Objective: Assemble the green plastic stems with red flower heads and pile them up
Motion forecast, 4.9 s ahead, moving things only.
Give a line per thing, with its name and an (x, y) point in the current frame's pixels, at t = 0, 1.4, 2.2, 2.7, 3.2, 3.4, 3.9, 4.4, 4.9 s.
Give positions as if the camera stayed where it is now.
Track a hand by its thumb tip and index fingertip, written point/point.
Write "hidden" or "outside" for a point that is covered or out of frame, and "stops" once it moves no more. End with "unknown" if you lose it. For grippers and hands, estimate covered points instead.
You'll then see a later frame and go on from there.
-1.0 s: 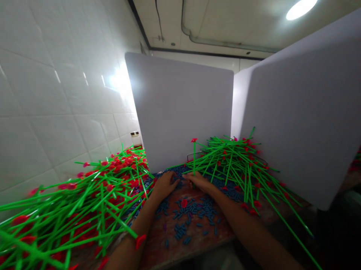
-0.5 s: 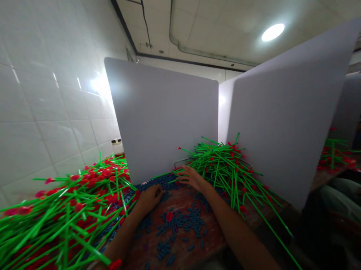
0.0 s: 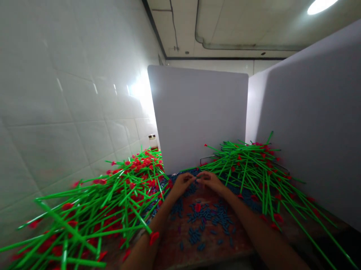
green stem with red flower head: hidden hidden (157, 163) (178, 170) (183, 171) (186, 177) (177, 182) (178, 182) (177, 185)
left hand: (196, 177)/(195, 181) (174, 187)/(170, 184) (158, 155)/(158, 156) (153, 164)/(150, 165) (166, 168)/(159, 168) (187, 173)/(188, 168) (193, 178)/(197, 176) (196, 178)/(200, 179) (198, 178)/(199, 172)
right hand: (198, 180)/(198, 176) (198, 181)/(198, 182) (197, 181)/(197, 182) (202, 172)/(199, 174) (204, 169)/(204, 173) (199, 175)/(200, 180) (203, 175)/(202, 173) (201, 178)/(201, 176) (206, 174)/(202, 173)

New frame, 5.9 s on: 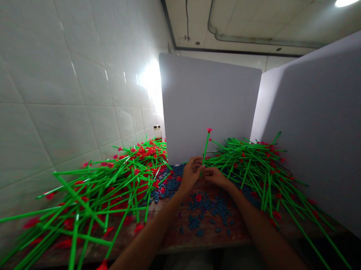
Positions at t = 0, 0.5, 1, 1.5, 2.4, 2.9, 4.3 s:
green stem with red flower head: (206, 151) (205, 158) (201, 159) (199, 159) (198, 149) hidden hidden
left hand: (204, 166)/(202, 158) (204, 172)/(204, 170) (204, 174)/(202, 174) (203, 172)/(201, 174) (195, 160)/(196, 162) (184, 173)/(180, 167) (177, 153)/(174, 146)
right hand: (202, 180)/(201, 178) (201, 182)/(203, 184) (200, 184)/(201, 186) (201, 178)/(201, 183) (202, 174)/(202, 177) (210, 162)/(205, 163) (211, 162)/(209, 166)

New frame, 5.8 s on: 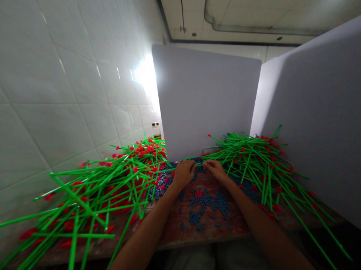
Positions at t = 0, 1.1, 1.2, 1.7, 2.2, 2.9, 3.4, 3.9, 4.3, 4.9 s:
green stem with red flower head: (182, 168) (177, 174) (179, 174) (187, 170) (192, 163) (219, 150) (208, 154) (198, 149) (190, 144) hidden
left hand: (197, 165)/(195, 167) (199, 167)/(198, 170) (199, 167)/(199, 171) (199, 169)/(202, 169) (187, 162)/(186, 164) (192, 161)/(194, 157) (185, 159)/(188, 157) (187, 169)/(188, 164) (191, 172)/(190, 173) (182, 166)/(183, 163)
right hand: (203, 163)/(203, 166) (206, 163)/(205, 163) (206, 164)/(204, 164) (203, 169)/(203, 167) (211, 158)/(208, 160) (213, 144)/(217, 157) (202, 153)/(208, 162) unknown

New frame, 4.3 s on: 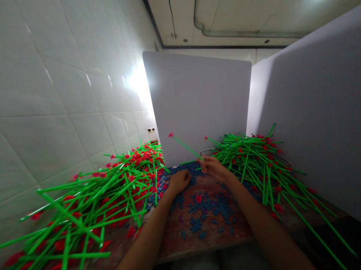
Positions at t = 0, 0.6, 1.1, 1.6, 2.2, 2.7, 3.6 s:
green stem with red flower head: hidden hidden hidden hidden (151, 174) (187, 162) (188, 166)
left hand: (191, 176)/(189, 177) (181, 170)/(182, 167) (162, 174)/(160, 170) (162, 174)/(159, 168) (155, 172)/(155, 172) (189, 162)/(186, 163) (193, 166)/(189, 168)
right hand: (203, 162)/(202, 163) (195, 177)/(194, 173) (191, 187)/(188, 179) (193, 186)/(189, 181) (194, 186)/(193, 185) (204, 162)/(203, 160) (206, 163)/(205, 161)

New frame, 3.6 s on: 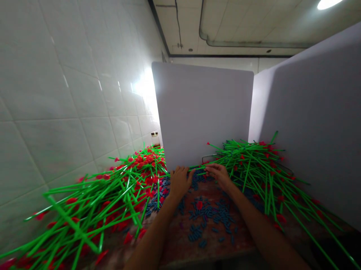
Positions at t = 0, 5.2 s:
green stem with red flower head: (189, 171) (208, 161)
right hand: (207, 168)/(206, 167) (201, 170)/(207, 179)

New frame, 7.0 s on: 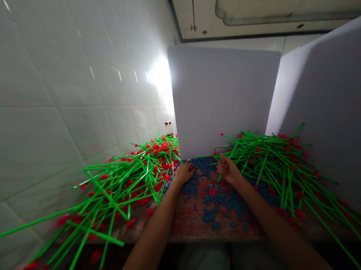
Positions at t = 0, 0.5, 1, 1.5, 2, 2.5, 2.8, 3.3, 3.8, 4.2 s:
green stem with red flower head: (227, 160) (230, 154) (214, 154) (248, 135) hidden hidden hidden hidden hidden hidden
green stem with red flower head: hidden hidden hidden hidden (171, 167) (189, 163) (193, 163) (196, 165) (188, 153) (192, 150)
left hand: (193, 169)/(194, 167) (194, 168)/(195, 167) (191, 168)/(194, 165) (181, 167)/(177, 159) (176, 167)/(174, 166) (199, 162)/(202, 162) (201, 162)/(204, 161) (205, 166)/(206, 164) (192, 152)/(194, 149) (171, 149)/(176, 153)
right hand: (220, 155)/(224, 165) (224, 146)/(229, 160) (208, 166)/(215, 173) (239, 145)/(228, 148) (219, 157)/(216, 161) (212, 165)/(213, 167) (209, 173)/(209, 172) (208, 174)/(209, 174) (213, 161)/(213, 161) (219, 155)/(218, 156)

